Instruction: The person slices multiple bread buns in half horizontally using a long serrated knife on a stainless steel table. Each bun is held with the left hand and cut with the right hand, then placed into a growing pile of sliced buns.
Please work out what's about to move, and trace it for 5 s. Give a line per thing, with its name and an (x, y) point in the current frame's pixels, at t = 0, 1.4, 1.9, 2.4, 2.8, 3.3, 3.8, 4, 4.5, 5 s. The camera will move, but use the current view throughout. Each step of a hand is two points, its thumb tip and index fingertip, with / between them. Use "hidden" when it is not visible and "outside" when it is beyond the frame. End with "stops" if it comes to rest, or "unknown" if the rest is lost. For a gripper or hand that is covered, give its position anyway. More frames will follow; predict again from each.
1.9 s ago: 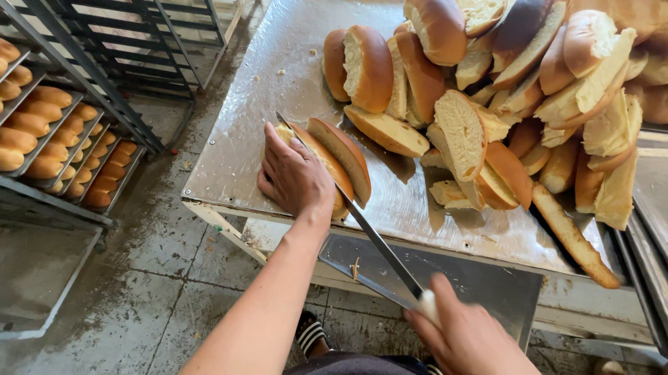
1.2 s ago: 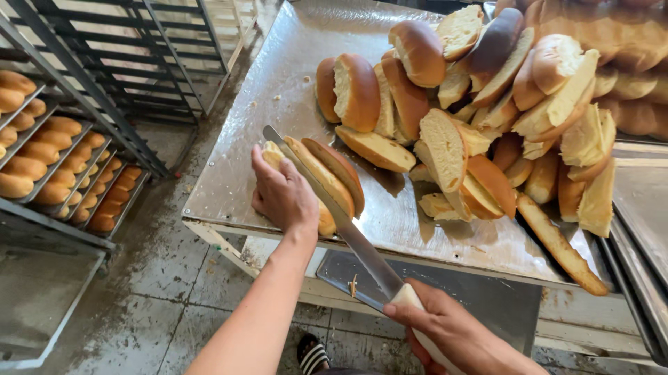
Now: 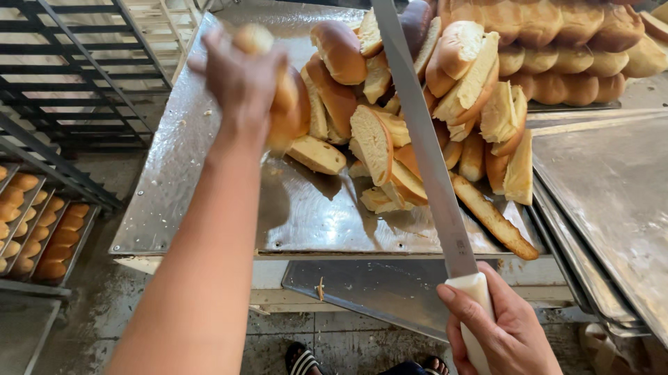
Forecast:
long serrated knife with white handle: (438, 187) (329, 233) (386, 265) (271, 200) (294, 219) (320, 256) (333, 271) (296, 229) (344, 258) (303, 244)
golden bread bun cut into slices: (271, 83) (352, 39) stops
dark brown bread bun: hidden (247, 200) (255, 196) (247, 204) (251, 201) (249, 200) (258, 197) (234, 166) (229, 160) (257, 203)
left hand: (294, 58)/(226, 33) (226, 164)/(193, 159) (230, 165)/(206, 158) (225, 169)/(202, 162) (228, 171)/(204, 163) (229, 172)/(208, 163) (246, 173)/(206, 173) (249, 170)/(199, 165) (242, 148)/(198, 156) (264, 194)/(213, 194)
right hand: (442, 284)/(446, 272) (371, 313)/(384, 293) (454, 321)/(455, 301) (307, 256)/(331, 252) (335, 278)/(353, 265) (346, 313)/(366, 290) (353, 327)/(371, 304) (326, 289)/(350, 286) (388, 335)/(407, 305) (330, 297)/(354, 285)

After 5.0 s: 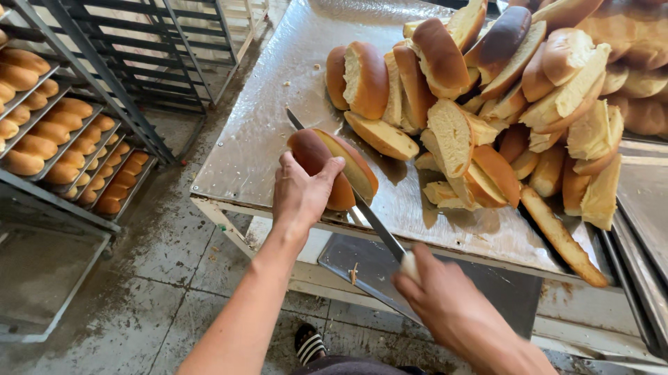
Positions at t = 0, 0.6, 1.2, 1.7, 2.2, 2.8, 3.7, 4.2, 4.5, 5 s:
long serrated knife with white handle: (371, 217) (367, 209) (385, 221) (401, 251) (340, 163) (334, 172) (376, 213) (460, 152) (477, 156) (544, 143)
dark brown bread bun: (332, 169) (316, 162) (324, 167) (338, 168) (337, 169) (333, 168) (337, 161) (355, 138) (323, 127) (464, 25)
left hand: (343, 161)/(291, 152) (310, 157)/(277, 149) (304, 146)/(275, 124) (313, 139)/(284, 122) (312, 140)/(286, 123) (309, 139)/(285, 122) (306, 134)/(275, 119) (384, 172)/(349, 111) (347, 142)/(321, 101) (400, 31)/(368, 9)
right hand: (390, 272)/(413, 267) (383, 264)/(409, 261) (397, 296)/(419, 278) (435, 341)/(457, 316) (363, 235)/(385, 238) (360, 237)/(380, 241) (400, 276)/(404, 282) (458, 254)/(465, 248) (475, 263)/(481, 252) (509, 259)/(516, 249)

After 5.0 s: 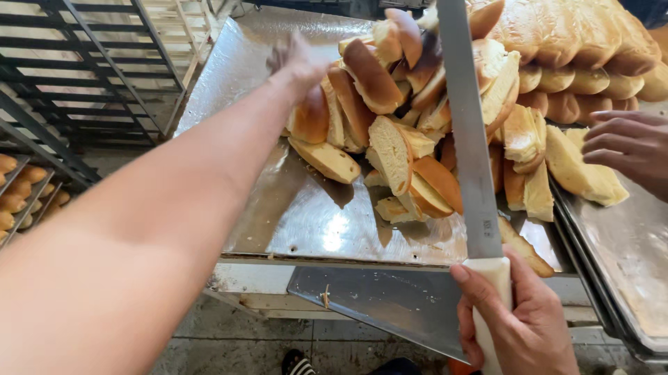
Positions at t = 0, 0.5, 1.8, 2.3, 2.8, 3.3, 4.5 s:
long serrated knife with white handle: (473, 156) (384, 196) (337, 252) (302, 231) (295, 217) (351, 199) (354, 283)
brown bread bun with torn side: (309, 109) (285, 153) (277, 202) (278, 200) (281, 204) (275, 195) (277, 197)
left hand: (332, 54)/(299, 34) (291, 125)/(228, 107) (255, 165)/(234, 157) (255, 165)/(227, 160) (271, 170)/(234, 165) (239, 179)/(211, 171) (241, 177)/(218, 167)
right hand: (458, 272)/(464, 259) (401, 294)/(413, 285) (362, 317)/(377, 283) (328, 290)/(348, 275) (324, 284)/(345, 274) (382, 294)/(399, 283) (371, 325)/(390, 307)

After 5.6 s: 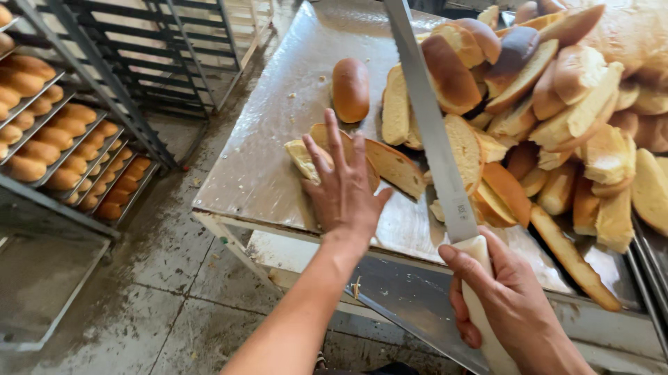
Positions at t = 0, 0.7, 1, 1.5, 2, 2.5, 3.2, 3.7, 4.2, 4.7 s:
long serrated knife with white handle: (444, 161) (586, 161) (492, 191) (441, 231) (410, 254) (415, 243) (379, 226) (395, 261) (412, 289) (379, 237)
brown bread bun with torn side: (334, 161) (501, 53) (474, 59) stops
smooth golden-brown bread bun: (351, 90) (351, 90) (348, 103) (318, 153) (340, 186) (345, 191) stops
left hand: (390, 188)/(355, 126) (511, 11)/outside (361, 86)/(339, 47) (326, 143)/(275, 128) (324, 140)/(304, 132) (326, 148)/(306, 137) (329, 151)/(311, 139) (328, 152)/(308, 138) (330, 154)/(310, 140) (328, 156)/(301, 145)
right hand: (447, 251)/(446, 248) (545, 269)/(536, 254) (498, 308)/(500, 288) (455, 309)/(467, 306) (441, 354)/(465, 333) (450, 328)/(469, 288) (407, 304)/(428, 284) (414, 329)/(434, 307) (426, 334)/(446, 320) (409, 312)/(428, 293)

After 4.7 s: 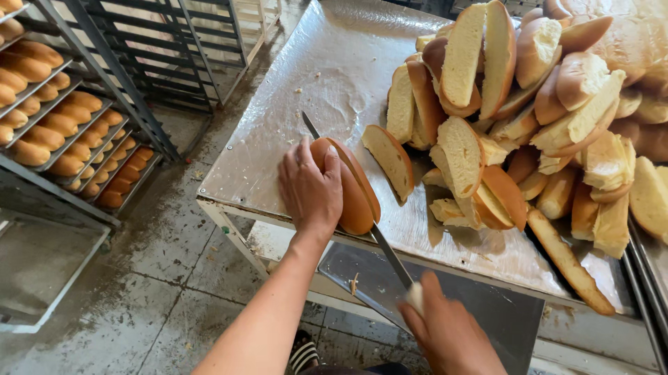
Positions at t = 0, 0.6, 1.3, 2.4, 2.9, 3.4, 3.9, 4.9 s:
long serrated knife with white handle: (378, 234) (388, 203) (399, 260) (363, 219) (349, 199) (399, 144) (470, 144) (604, 124)
smooth golden-brown bread bun: (347, 185) (339, 189) (342, 183) (345, 185) (342, 181) (345, 175) (372, 158) (353, 126)
crusted bread slice: (388, 161) (388, 161) (388, 161) (388, 161) (388, 161) (388, 161) (409, 147) (373, 126)
left hand: (330, 151)/(304, 139) (333, 149)/(301, 147) (315, 146)/(302, 136) (320, 149)/(305, 136) (316, 148)/(301, 134) (342, 178)/(313, 137) (439, 163)/(398, 118) (370, 161)/(357, 114)
right hand: (405, 310)/(425, 291) (403, 282)/(426, 287) (428, 348)/(455, 306) (388, 299)/(409, 281) (363, 267)/(379, 265) (403, 239)/(407, 245) (471, 243)/(473, 224) (583, 233)/(581, 225)

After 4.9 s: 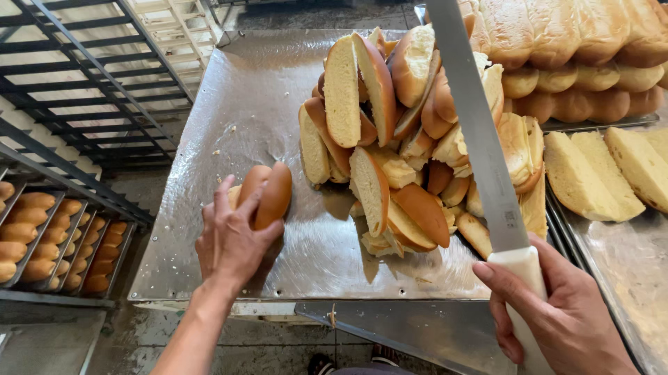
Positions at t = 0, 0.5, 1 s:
long serrated knife with white handle: (483, 151) (525, 144) (514, 140)
smooth golden-brown bread bun: (259, 198) (330, 133) (410, 61)
left hand: (286, 227)/(263, 182) (434, 6)/(416, 18) (325, 54)/(310, 38)
right hand: (484, 269)/(489, 253) (506, 258)/(508, 236) (482, 241)/(487, 230)

